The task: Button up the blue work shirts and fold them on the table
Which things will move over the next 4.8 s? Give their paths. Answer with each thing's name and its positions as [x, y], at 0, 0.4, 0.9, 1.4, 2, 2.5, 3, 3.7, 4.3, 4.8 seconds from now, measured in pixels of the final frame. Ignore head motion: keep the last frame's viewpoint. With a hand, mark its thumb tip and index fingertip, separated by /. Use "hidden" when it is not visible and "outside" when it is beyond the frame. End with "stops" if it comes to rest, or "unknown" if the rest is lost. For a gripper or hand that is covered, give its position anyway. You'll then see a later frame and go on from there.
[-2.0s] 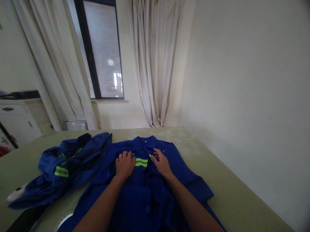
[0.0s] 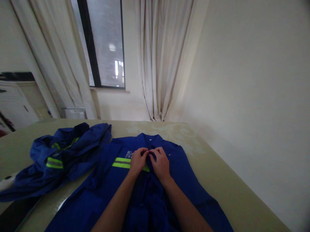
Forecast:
left hand: [147, 151]/[149, 150] [147, 149]/[150, 151] [145, 154]/[151, 152] [146, 154]/[150, 152] [147, 152]/[149, 152] [146, 150]/[149, 151] [147, 150]/[149, 153] [147, 150]/[148, 153] [147, 150]/[149, 153] [150, 155]/[153, 156]
right hand: [151, 154]/[149, 152] [152, 153]/[149, 153] [152, 154]/[150, 155] [153, 155]/[150, 154] [151, 153]/[147, 151] [150, 154]/[148, 152] [151, 155]/[147, 152] [151, 154]/[147, 153] [150, 154]/[147, 155] [158, 150]/[156, 149]

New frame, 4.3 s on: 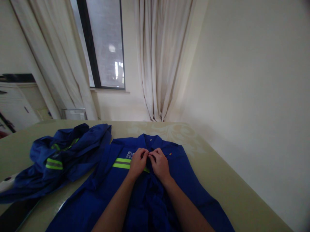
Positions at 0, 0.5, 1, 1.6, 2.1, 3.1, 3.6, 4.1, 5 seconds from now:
blue work shirt with reflective stripes: [147, 190] [148, 190] [148, 190] [148, 188] [148, 188] [151, 190] [154, 190] [153, 190] [147, 184]
left hand: [147, 151]/[149, 154] [150, 155]/[153, 156] [156, 165]/[159, 155] [132, 153]/[126, 146] [123, 153]/[124, 154] [135, 146]/[135, 147] [147, 157]/[146, 158] unknown
right hand: [150, 154]/[147, 155] [158, 151]/[157, 150] [166, 147]/[168, 146] [163, 147]/[163, 147] [162, 148]/[162, 147] [163, 148]/[162, 145] [155, 149]/[153, 149] [153, 152]/[151, 148] [151, 145]/[151, 143]

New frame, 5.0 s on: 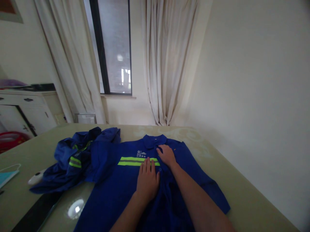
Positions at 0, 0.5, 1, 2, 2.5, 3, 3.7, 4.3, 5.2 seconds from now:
blue work shirt with reflective stripes: [155, 187] [156, 193] [158, 174] [167, 193] [164, 207] [157, 194] [159, 198] [134, 176] [102, 175]
left hand: [157, 171]/[153, 160] [160, 202]/[158, 181] [155, 163]/[157, 154] [125, 154]/[125, 157] outside/[142, 198] [143, 173]/[141, 167] [153, 176]/[150, 172] [99, 99]/[98, 100] [171, 193]/[171, 196]
right hand: [158, 148]/[158, 146] [157, 175]/[156, 167] [162, 176]/[162, 161] [220, 164]/[216, 161] [194, 182]/[194, 189] unknown

